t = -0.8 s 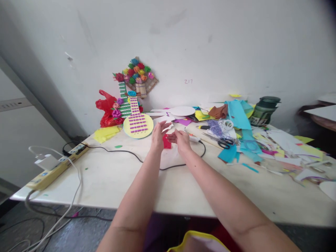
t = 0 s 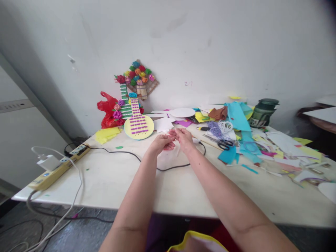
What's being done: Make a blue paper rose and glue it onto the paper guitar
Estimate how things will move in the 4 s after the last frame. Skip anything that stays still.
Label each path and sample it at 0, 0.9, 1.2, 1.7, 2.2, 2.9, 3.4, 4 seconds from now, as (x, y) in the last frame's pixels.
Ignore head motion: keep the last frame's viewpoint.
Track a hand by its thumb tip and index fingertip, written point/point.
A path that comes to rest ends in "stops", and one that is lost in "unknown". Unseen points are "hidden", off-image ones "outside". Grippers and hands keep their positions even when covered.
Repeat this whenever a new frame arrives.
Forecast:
left hand: (176, 138)/(174, 142) (172, 131)/(174, 135) (170, 131)/(171, 135) (168, 130)/(167, 134) (171, 130)/(173, 135) (163, 129)/(164, 132) stops
right hand: (175, 127)/(175, 130) (171, 135)/(167, 133) (169, 135)/(164, 131) (167, 135)/(165, 134) (170, 137)/(169, 135) (167, 140)/(163, 132) (168, 141)/(164, 130) (172, 132)/(169, 130)

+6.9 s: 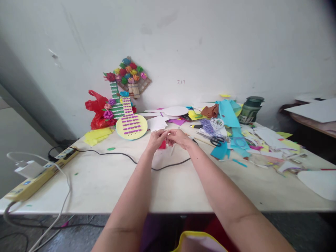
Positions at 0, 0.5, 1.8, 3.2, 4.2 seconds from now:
left hand: (169, 132)/(163, 139) (168, 132)/(162, 137) (175, 122)/(176, 130) (188, 116)/(188, 126) (127, 143)/(121, 142)
right hand: (165, 137)/(164, 136) (164, 137)/(162, 133) (175, 123)/(175, 125) (188, 121)/(186, 126) (180, 138)/(180, 136)

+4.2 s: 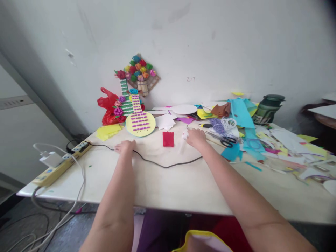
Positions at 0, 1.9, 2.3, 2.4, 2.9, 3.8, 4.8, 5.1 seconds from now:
white hot glue gun with black cord: (186, 137) (121, 139) (119, 141) (119, 141) (122, 142) stops
stack of red paper squares: (168, 139) (168, 139) (168, 139) (168, 139) (165, 134) (86, 160) (88, 157) (88, 157)
left hand: (136, 139)/(131, 138) (95, 145)/(95, 148) (93, 135)/(96, 137) (102, 132)/(105, 134) (147, 128)/(148, 132) (104, 144)/(98, 137) (117, 134)/(115, 131) (109, 132)/(110, 133)
right hand: (189, 137)/(189, 135) (128, 143)/(126, 140) (124, 145)/(123, 143) (125, 143)/(125, 141) (167, 140)/(166, 138) (133, 145)/(133, 147) (116, 136)/(115, 135) (116, 133)/(116, 133)

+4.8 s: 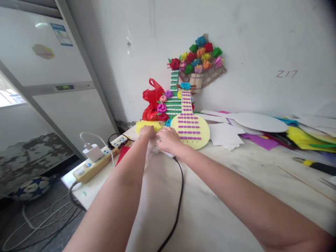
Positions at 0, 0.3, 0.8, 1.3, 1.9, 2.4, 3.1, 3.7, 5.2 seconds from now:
stack of yellow paper squares: (149, 127) (147, 126) (163, 116) (245, 147) (243, 168) (241, 171) (238, 173) (230, 167) (243, 173)
left hand: (156, 133)/(153, 129) (148, 130)/(149, 129) (160, 118)/(158, 120) (242, 167)/(234, 147) (221, 155)/(213, 148) (223, 162)/(212, 150) (251, 175)/(234, 153) (250, 173)/(233, 157) (229, 151)/(232, 159)
right hand: (158, 141)/(157, 137) (159, 136)/(158, 134) (174, 112)/(165, 120) (233, 147)/(225, 140) (242, 167)/(238, 160) (256, 161)/(253, 155) (255, 167)/(254, 167) (255, 165)/(248, 164) (244, 178)/(232, 164)

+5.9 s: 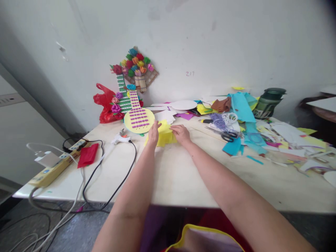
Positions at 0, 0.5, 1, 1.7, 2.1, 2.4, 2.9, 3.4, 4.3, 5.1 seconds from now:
single yellow paper sheet: (165, 130) (174, 123) (171, 135) (174, 136) (172, 143) stops
left hand: (156, 121)/(159, 121) (160, 122)/(155, 118) (165, 128)/(161, 123) (166, 130)/(165, 128) (170, 137)/(167, 138) (170, 137)/(165, 138) (169, 135)/(168, 136) (167, 133)/(169, 129) (166, 132)/(168, 133) (169, 134)/(168, 135)
right hand: (173, 131)/(169, 129) (184, 121)/(185, 125) (178, 128)/(179, 130) (178, 129)/(179, 129) (175, 132)/(175, 133) (175, 133)/(175, 133) (175, 134)/(175, 133) (177, 133)/(175, 129) (177, 130)/(175, 132) (175, 132)/(176, 133)

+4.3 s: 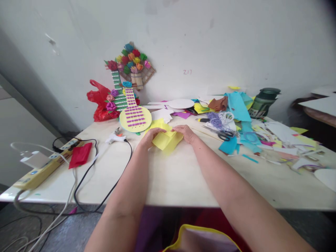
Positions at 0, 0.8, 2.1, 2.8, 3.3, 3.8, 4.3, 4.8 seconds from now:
left hand: (163, 131)/(165, 132) (165, 134)/(165, 134) (165, 132)/(158, 137) (170, 136)/(163, 139) (168, 134)/(164, 137) (164, 124)/(162, 129) (166, 126)/(163, 130) (166, 127)/(163, 132)
right hand: (174, 129)/(172, 131) (172, 131)/(173, 132) (171, 131)/(173, 134) (169, 135)/(172, 137) (169, 130)/(171, 134) (172, 125)/(170, 128) (170, 130)/(170, 129) (167, 134)/(168, 131)

